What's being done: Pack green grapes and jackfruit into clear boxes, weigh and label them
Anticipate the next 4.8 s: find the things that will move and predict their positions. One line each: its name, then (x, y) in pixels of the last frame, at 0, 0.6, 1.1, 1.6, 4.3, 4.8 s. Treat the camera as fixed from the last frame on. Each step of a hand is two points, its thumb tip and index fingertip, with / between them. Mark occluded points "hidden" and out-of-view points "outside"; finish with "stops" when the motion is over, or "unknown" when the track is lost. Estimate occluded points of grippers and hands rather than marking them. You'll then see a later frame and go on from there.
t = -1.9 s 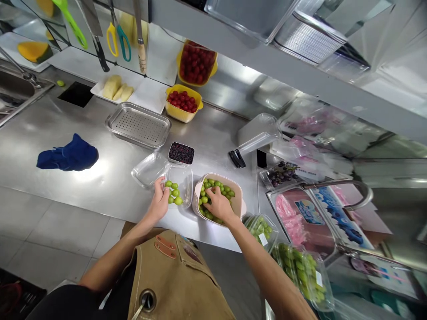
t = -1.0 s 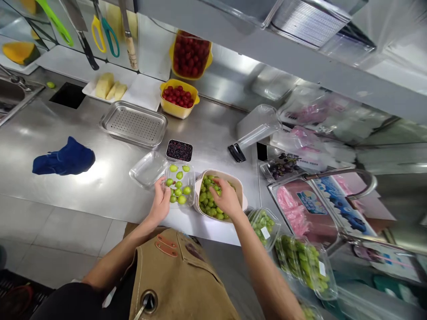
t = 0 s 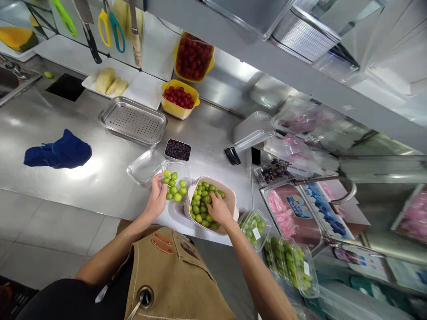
clear plastic box: (175, 181) (176, 187) (176, 185) (178, 184) (225, 199) (199, 171)
handful of green grapes: (209, 198) (181, 173) (182, 169) (178, 174) hidden hidden
left hand: (166, 183)/(163, 175) (168, 186)/(165, 178) (168, 185)/(165, 178) (168, 187)/(166, 179) (202, 189)/(197, 176) (185, 173)/(176, 166)
right hand: (209, 203)/(208, 196) (178, 176)/(176, 171) (180, 170)/(180, 165) (190, 175)/(186, 176) (315, 233)/(328, 232) (260, 122)/(282, 123)

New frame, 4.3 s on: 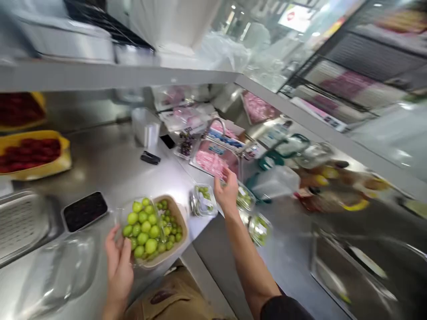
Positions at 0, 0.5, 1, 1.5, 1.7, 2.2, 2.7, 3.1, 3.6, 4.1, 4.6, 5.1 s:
clear plastic box: (141, 229) (100, 227) (97, 208) outside outside hidden hidden hidden hidden hidden hidden hidden
clear plastic lid: hidden hidden (106, 151) outside outside hidden hidden hidden hidden hidden hidden hidden
left hand: (123, 237)/(113, 224) (91, 241)/(83, 236) (89, 222)/(86, 218) (71, 303)/(50, 284) outside unknown
right hand: (217, 176)/(222, 167) (137, 120)/(152, 110) (120, 166)/(126, 147) (98, 271)/(90, 244) (98, 295)/(93, 255) outside unknown

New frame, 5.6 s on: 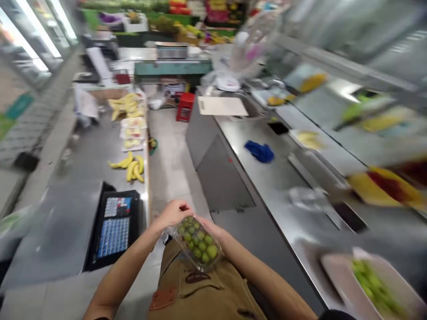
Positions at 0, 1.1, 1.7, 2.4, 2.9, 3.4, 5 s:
clear plastic box: (197, 243) outside outside outside outside outside outside
clear plastic lid: (197, 243) outside outside outside outside outside outside
left hand: (192, 214)/(191, 216) (323, 293)/(332, 294) (375, 319)/(360, 308) outside/(357, 318) (346, 310)/(353, 311) outside outside
right hand: (191, 216)/(186, 223) (346, 296)/(312, 280) (371, 311)/(327, 284) outside/(342, 308) (369, 315)/(345, 304) (366, 309)/(352, 301) outside

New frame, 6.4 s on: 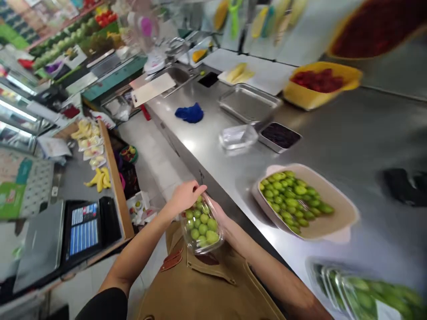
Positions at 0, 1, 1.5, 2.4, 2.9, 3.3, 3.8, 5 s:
clear plastic box: (202, 226) (65, 235) (53, 236) (37, 237) (37, 237) (37, 237) (37, 237) (49, 239)
clear plastic lid: (202, 226) (66, 234) (52, 236) (37, 238) (37, 238) (37, 238) (37, 238) (46, 240)
white price label: hidden hidden hidden hidden hidden hidden (81, 198) (47, 236)
left hand: (204, 187)/(197, 195) (38, 243)/(62, 234) (25, 262)/(40, 252) (56, 222)/(68, 225) (69, 216)/(79, 220) (69, 222)/(80, 224) (66, 230)/(77, 230) unknown
right hand: (197, 190)/(184, 197) (54, 219)/(70, 218) (48, 225)/(66, 220) (88, 205)/(87, 202) (76, 198)/(82, 199) (82, 201)/(86, 202) (78, 197)/(83, 198) (42, 231)/(53, 223)

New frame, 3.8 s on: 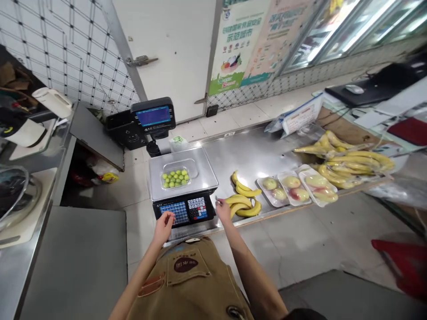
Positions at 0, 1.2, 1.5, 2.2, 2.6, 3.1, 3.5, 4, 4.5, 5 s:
clear plastic box: (175, 178) (175, 179) (194, 250) hidden hidden hidden hidden hidden hidden hidden
clear plastic lid: (175, 176) (175, 177) (195, 248) hidden hidden hidden hidden hidden hidden hidden
white price label: (213, 200) (179, 175) (199, 250) hidden hidden hidden hidden hidden hidden hidden
right hand: (216, 199)/(214, 200) (183, 172)/(190, 174) (214, 258)/(209, 262) unknown

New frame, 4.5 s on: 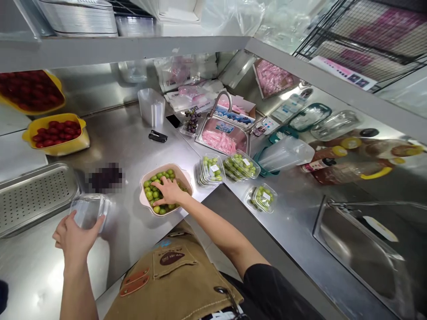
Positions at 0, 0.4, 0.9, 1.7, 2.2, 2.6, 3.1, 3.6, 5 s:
clear plastic box: (89, 213) (117, 208) (138, 212) (132, 224) (131, 223) (130, 221) (130, 221) (130, 221) (123, 225)
handful of green grapes: hidden hidden (155, 187) (161, 180) (126, 225) (130, 229) (135, 228) (138, 223) (126, 227)
left hand: (102, 213)/(73, 212) (129, 215)/(108, 205) (135, 216)/(121, 208) (120, 214)/(115, 220) unknown
right hand: (153, 206)/(151, 184) (161, 185)/(160, 184) (156, 202)/(146, 186) (157, 181)/(159, 180) (129, 208)/(124, 207) (155, 199)/(147, 189) (154, 199)/(146, 189) (152, 193)/(147, 187) (121, 218)/(120, 218)

